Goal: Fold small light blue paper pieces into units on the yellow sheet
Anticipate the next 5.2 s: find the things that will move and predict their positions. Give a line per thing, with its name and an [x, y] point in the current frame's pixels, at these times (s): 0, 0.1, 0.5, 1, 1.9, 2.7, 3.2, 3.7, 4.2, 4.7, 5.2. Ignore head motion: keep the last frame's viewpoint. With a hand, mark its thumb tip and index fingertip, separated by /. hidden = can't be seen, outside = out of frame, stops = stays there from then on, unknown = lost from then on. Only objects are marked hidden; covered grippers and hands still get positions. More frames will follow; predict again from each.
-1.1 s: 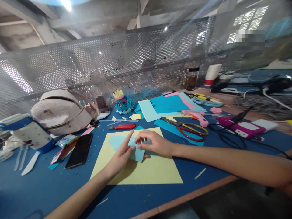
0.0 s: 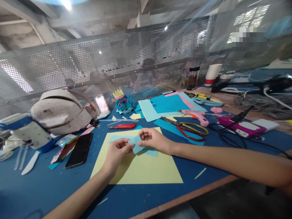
left hand: [138, 142]/[134, 143] [138, 142]/[135, 143] [138, 142]/[134, 144] [138, 144]/[135, 146] [136, 142]/[133, 143] [132, 139]/[129, 139] [138, 146]/[135, 145] [133, 141]/[133, 142] [130, 143]/[135, 145] [137, 144]/[135, 141] [134, 139]/[128, 142]
right hand: [137, 146]/[140, 139] [137, 145]/[140, 139] [137, 144]/[140, 141] [136, 139]/[141, 140] [136, 140]/[144, 143] [136, 140]/[142, 143] [137, 141]/[144, 143] [140, 131]/[139, 138] [137, 139]/[136, 134] [138, 139]/[136, 136] [140, 138]/[140, 146]

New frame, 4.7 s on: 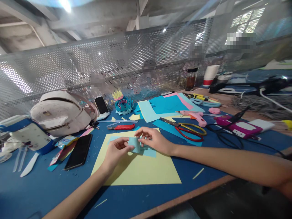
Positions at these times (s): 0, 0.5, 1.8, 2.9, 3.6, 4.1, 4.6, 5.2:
left hand: [136, 145]/[133, 142] [133, 140]/[127, 143] [133, 142]/[131, 149] [133, 142]/[130, 151] [132, 141]/[129, 148] [129, 139]/[127, 147] [129, 139]/[126, 146] [131, 142]/[126, 143]
right hand: [137, 139]/[135, 137] [138, 139]/[139, 146] [135, 146]/[140, 146] [135, 140]/[140, 141] [134, 142]/[142, 144] [135, 141]/[139, 144] [135, 142]/[140, 144] [138, 139]/[132, 139]

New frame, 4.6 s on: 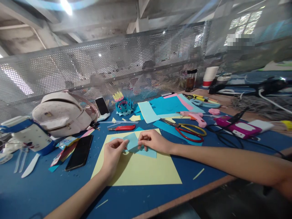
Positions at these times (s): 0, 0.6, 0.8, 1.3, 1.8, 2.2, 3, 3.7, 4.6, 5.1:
light blue paper piece: [131, 142] [135, 146] [135, 145] [138, 153] [139, 155] [139, 156] [138, 154] [137, 150] [133, 139] [140, 131]
left hand: [130, 140]/[127, 147] [131, 143]/[127, 143] [131, 142]/[126, 148] [136, 147]/[135, 147] [137, 148]/[136, 149] [137, 148]/[137, 150] [137, 148]/[136, 150] [135, 146]/[134, 152] [130, 141]/[124, 147] [121, 134]/[116, 139]
right hand: [136, 143]/[141, 145] [139, 139]/[132, 139] [138, 143]/[138, 143] [137, 149]/[138, 150] [137, 150]/[138, 152] [137, 150]/[139, 152] [137, 148]/[139, 151] [136, 149]/[138, 146] [137, 140]/[141, 138] [139, 130]/[145, 131]

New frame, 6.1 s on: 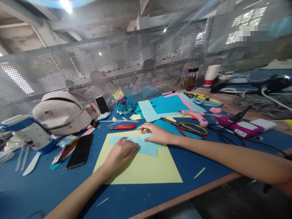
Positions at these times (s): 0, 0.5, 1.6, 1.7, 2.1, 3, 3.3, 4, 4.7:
light blue paper piece: [145, 143] [139, 145] [139, 150] [140, 150] [140, 150] [137, 146] [137, 145] [136, 144] [133, 142]
left hand: [135, 148]/[142, 148] [136, 145]/[138, 146] [139, 144]/[139, 146] [140, 146]/[139, 148] [140, 145]/[138, 153] [134, 143]/[130, 154] [134, 142]/[130, 153] [134, 141]/[130, 152] [133, 139]/[127, 151]
right hand: [145, 140]/[138, 131] [138, 143]/[136, 135] [137, 146]/[142, 143] [137, 146]/[141, 143] [137, 146]/[139, 141] [137, 140]/[143, 141] [137, 138]/[141, 140] [137, 138]/[141, 140] [136, 143]/[140, 143]

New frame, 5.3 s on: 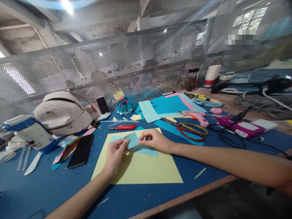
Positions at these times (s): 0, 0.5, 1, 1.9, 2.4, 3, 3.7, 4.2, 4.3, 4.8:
light blue paper piece: [132, 141] [135, 143] [138, 147] [138, 146] [140, 154] [140, 155] [140, 155] [140, 155] [140, 153] [138, 151]
left hand: [131, 139]/[126, 150] [133, 141]/[128, 152] [136, 144]/[131, 155] [136, 143]/[131, 144] [138, 147]/[137, 148] [138, 147]/[137, 148] [138, 148]/[137, 149] [139, 147]/[137, 147] [139, 147]/[137, 146] [137, 146]/[131, 149]
right hand: [137, 143]/[140, 144] [137, 144]/[142, 143] [137, 141]/[144, 143] [138, 144]/[138, 142] [138, 149]/[139, 149] [138, 149]/[139, 149] [137, 150]/[139, 149] [137, 149]/[139, 149] [137, 147]/[139, 147] [138, 146]/[142, 144]

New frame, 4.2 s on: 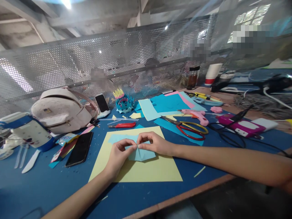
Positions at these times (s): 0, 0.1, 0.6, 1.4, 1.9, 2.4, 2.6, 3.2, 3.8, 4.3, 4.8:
light blue paper piece: [140, 153] [139, 151] [138, 149] [136, 143] [134, 137] [142, 126] [137, 132] hidden hidden hidden hidden
stack of light blue paper squares: hidden hidden hidden hidden hidden [141, 143] [141, 143] [135, 141] [137, 144] stops
left hand: [139, 145]/[137, 145] [139, 145]/[136, 144] [137, 145]/[130, 147] [134, 141]/[129, 146] [132, 139]/[127, 144] [127, 134]/[125, 139] [128, 134]/[128, 141] [122, 134]/[120, 126] [129, 140]/[129, 129] [136, 152]/[137, 134] [135, 151]/[137, 139]
right hand: [137, 147]/[139, 147] [137, 146]/[139, 145] [137, 145]/[141, 143] [137, 140]/[142, 139] [138, 136]/[145, 135] [140, 126]/[144, 129] [139, 133]/[141, 134] [145, 146]/[142, 132] [145, 145]/[147, 138] [142, 143]/[142, 139] [144, 137]/[139, 134]

